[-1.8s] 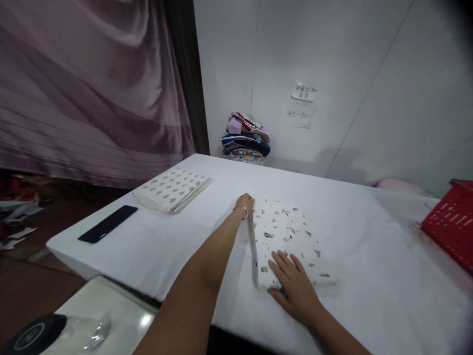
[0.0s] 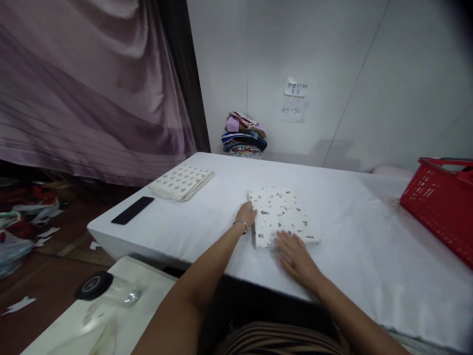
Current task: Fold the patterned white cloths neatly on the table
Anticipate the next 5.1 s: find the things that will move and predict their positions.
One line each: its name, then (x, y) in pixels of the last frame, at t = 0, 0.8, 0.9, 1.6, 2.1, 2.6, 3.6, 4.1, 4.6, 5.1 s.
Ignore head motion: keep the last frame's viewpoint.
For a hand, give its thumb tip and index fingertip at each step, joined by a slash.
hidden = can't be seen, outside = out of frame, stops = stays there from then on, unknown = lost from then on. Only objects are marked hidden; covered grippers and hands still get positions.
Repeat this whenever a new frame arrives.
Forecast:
folded white cloth with small colorful prints: (280, 214) (295, 213) (296, 213) (298, 209) (297, 210) (301, 213) stops
left hand: (255, 210)/(253, 203) (296, 250)/(289, 243) (298, 250)/(294, 247) (260, 204)/(257, 205) (257, 205)/(255, 206) (263, 218)/(260, 218) (266, 221)/(270, 221) (263, 218)/(266, 222) (266, 219)/(265, 221) (267, 211)/(264, 209)
right hand: (283, 256)/(275, 238) (326, 208)/(328, 200) (326, 207)/(326, 199) (308, 245)/(303, 237) (308, 247)/(302, 236) (332, 248)/(322, 238) (324, 241)/(318, 236) (327, 246)/(319, 236) stops

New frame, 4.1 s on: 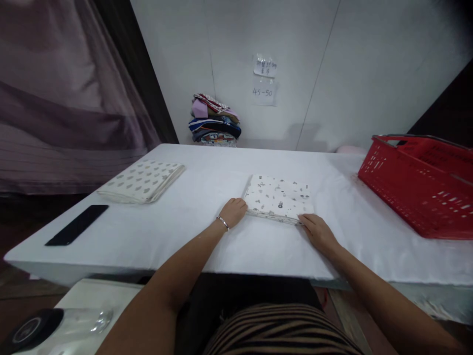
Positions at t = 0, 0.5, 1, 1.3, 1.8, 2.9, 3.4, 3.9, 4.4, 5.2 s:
left hand: (244, 209)/(246, 212) (247, 210)/(246, 212) (247, 201)/(244, 200) (244, 199)/(242, 203) (245, 204)/(255, 197) (258, 197)/(257, 189) (257, 197)/(257, 190) (257, 198)/(256, 190) (258, 198)/(257, 190) (255, 206)/(253, 196)
right hand: (304, 224)/(297, 217) (303, 225)/(296, 218) (305, 227)/(296, 219) (305, 227)/(296, 218) (305, 226)/(296, 218) (277, 228)/(270, 215) (290, 209)/(293, 200) (292, 192)/(297, 186) (257, 182)/(259, 176) (244, 186)/(250, 178)

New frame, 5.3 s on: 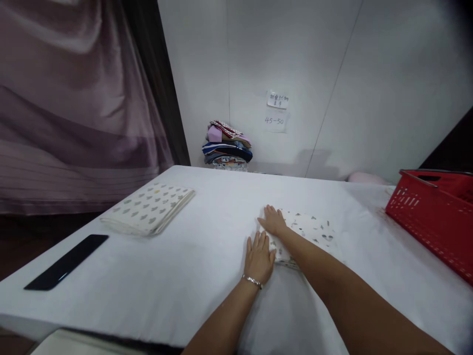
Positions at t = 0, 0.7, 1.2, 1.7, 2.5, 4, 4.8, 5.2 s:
folded white cloth with small colorful prints: (298, 236) (300, 237) (299, 240) (303, 239) (300, 237) (318, 248) stops
left hand: (273, 250)/(270, 236) (272, 248)/(270, 235) (271, 254)/(273, 235) (271, 248)/(271, 235) (264, 239)/(264, 229) (284, 234)/(282, 229) (281, 230)/(277, 220) (287, 229)/(277, 218)
right hand: (259, 218)/(265, 208) (252, 222)/(259, 213) (261, 250)/(261, 237) (279, 272)/(278, 251) (338, 257)/(344, 254) (281, 301)/(276, 273) (306, 298)/(299, 273) (313, 302)/(303, 278)

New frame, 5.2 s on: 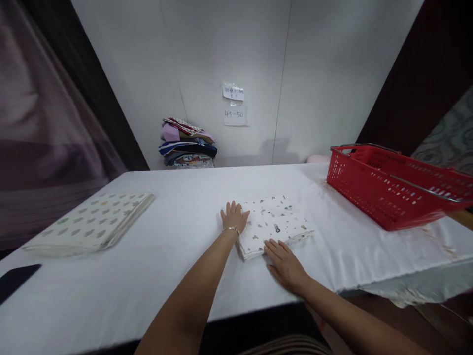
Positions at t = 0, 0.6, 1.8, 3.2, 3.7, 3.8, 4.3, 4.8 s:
folded white cloth with small colorful prints: (271, 222) (266, 225) (265, 226) (267, 221) (269, 222) (269, 221) (260, 228) (263, 227)
right hand: (271, 263)/(262, 248) (274, 209)/(273, 200) (255, 212)/(256, 203) (294, 217)/(299, 210) (294, 216)/(299, 221) (295, 217)/(299, 221) (289, 242)/(295, 247) (277, 210)/(276, 205)

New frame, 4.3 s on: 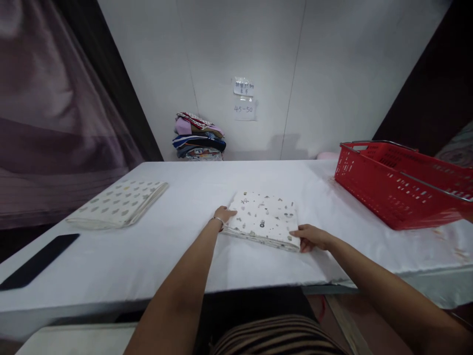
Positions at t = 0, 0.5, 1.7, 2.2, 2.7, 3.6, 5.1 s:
left hand: (236, 212)/(227, 207) (237, 212)/(231, 211) (220, 213)/(221, 212) (227, 210)/(225, 216) (222, 213)/(222, 214) (223, 209)/(220, 213) (232, 222)/(238, 217)
right hand: (290, 232)/(295, 238) (280, 203)/(280, 198) (257, 264)/(249, 242) (260, 257)/(249, 243) (260, 258)/(249, 246) (260, 257)/(249, 247) (261, 256)/(249, 243)

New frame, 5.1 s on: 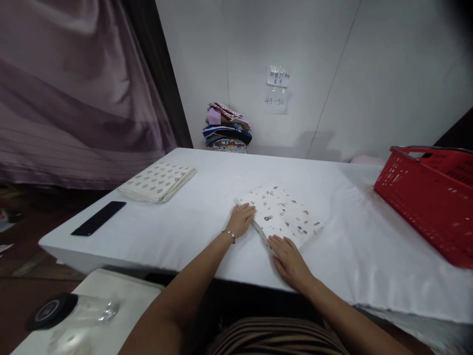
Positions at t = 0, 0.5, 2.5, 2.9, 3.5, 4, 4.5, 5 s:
left hand: (251, 215)/(258, 211) (251, 222)/(260, 220) (254, 222)/(247, 209) (260, 210)/(254, 199) (258, 230)/(256, 222) (255, 248)/(258, 244) (260, 250)/(259, 248) (255, 244)/(260, 241)
right hand: (277, 255)/(266, 240) (271, 254)/(261, 240) (290, 205)/(295, 201) (297, 202)/(304, 197) (274, 252)/(267, 240) (267, 246)/(262, 237) (268, 243)/(262, 238) (267, 248)/(261, 240)

